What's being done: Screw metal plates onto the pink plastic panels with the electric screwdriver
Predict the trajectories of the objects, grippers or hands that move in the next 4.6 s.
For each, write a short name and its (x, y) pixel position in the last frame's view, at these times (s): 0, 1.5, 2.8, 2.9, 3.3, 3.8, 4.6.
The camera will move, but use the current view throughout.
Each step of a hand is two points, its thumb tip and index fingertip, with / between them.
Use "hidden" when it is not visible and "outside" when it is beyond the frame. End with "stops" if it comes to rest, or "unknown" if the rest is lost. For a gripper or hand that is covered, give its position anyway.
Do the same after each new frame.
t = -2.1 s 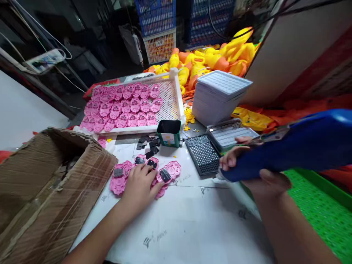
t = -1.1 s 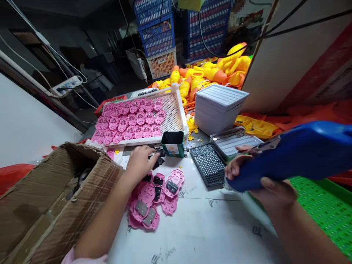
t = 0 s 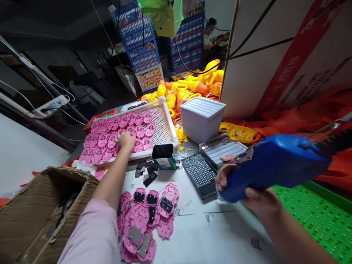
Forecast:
blue electric screwdriver: (273, 166) (268, 171) (290, 159) (288, 162) (286, 160) (283, 160) (286, 161)
left hand: (134, 135)/(128, 134) (156, 202)/(159, 203) (192, 231)/(193, 228) (194, 229)/(193, 226) (175, 195)/(176, 197) (166, 174)/(167, 177) (200, 253)/outside
right hand: (248, 191)/(228, 176) (249, 195)/(226, 170) (254, 195)/(230, 159) (252, 193)/(229, 159) (254, 195)/(227, 160) (253, 194)/(229, 163) (252, 193)/(238, 170)

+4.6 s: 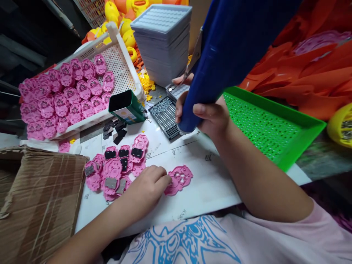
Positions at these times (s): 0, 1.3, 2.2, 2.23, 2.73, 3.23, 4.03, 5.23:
blue electric screwdriver: (231, 51) (233, 44) (237, 36) (236, 38) (225, 60) (220, 76) (202, 50) hidden
pink plastic panel: (178, 180) (178, 180) (178, 180) (178, 180) (178, 180) (179, 178) (166, 173) outside
left hand: (161, 180)/(170, 186) (146, 125)/(147, 124) (148, 124)/(148, 126) (148, 124)/(149, 126) (150, 145)/(154, 144) (171, 183)/(181, 185) (165, 184)/(166, 169) outside
right hand: (190, 110)/(186, 96) (188, 110)/(183, 105) (191, 108)/(180, 95) (190, 108)/(180, 96) (185, 106)/(187, 96) (188, 108)/(180, 86) (181, 108)/(183, 92) unknown

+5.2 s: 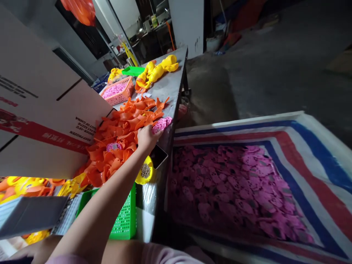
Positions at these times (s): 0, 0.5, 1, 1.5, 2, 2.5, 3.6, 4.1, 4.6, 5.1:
blue electric screwdriver: hidden hidden (42, 255) (48, 254) (31, 263) outside outside outside outside outside

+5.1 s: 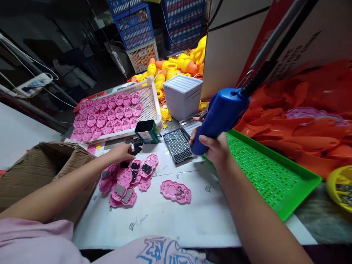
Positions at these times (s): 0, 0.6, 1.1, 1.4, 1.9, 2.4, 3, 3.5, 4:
blue electric screwdriver: (219, 120) (222, 118) (221, 117) (222, 117) (224, 116) (225, 114) (227, 111) (221, 122) (212, 126)
pink plastic panel: (176, 191) (176, 191) (176, 191) (176, 191) (176, 191) (176, 191) (183, 184) (185, 178) (183, 178)
small black metal plate: hidden hidden hidden (131, 144) (168, 182) (180, 194) (183, 190) stops
left hand: (135, 156)/(130, 155) (135, 156)/(131, 151) (135, 149)/(131, 151) (137, 149)/(129, 146) (167, 183)/(165, 176) (181, 190)/(191, 185) (184, 197)/(184, 194) stops

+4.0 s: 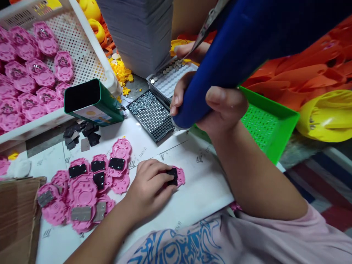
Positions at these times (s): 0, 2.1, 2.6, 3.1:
blue electric screwdriver: (247, 48) hidden (153, 136) (152, 152)
pink plastic panel: (175, 177) (158, 164) (155, 166) (156, 167)
small black metal plate: (172, 177) (162, 165) stops
left hand: (174, 184)/(174, 181) (164, 171)/(166, 174) stops

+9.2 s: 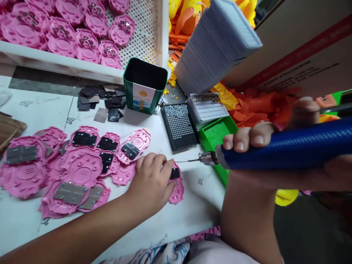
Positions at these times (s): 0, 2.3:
blue electric screwdriver: (289, 147) (254, 182)
right hand: outside/(306, 109) (339, 234)/(263, 148)

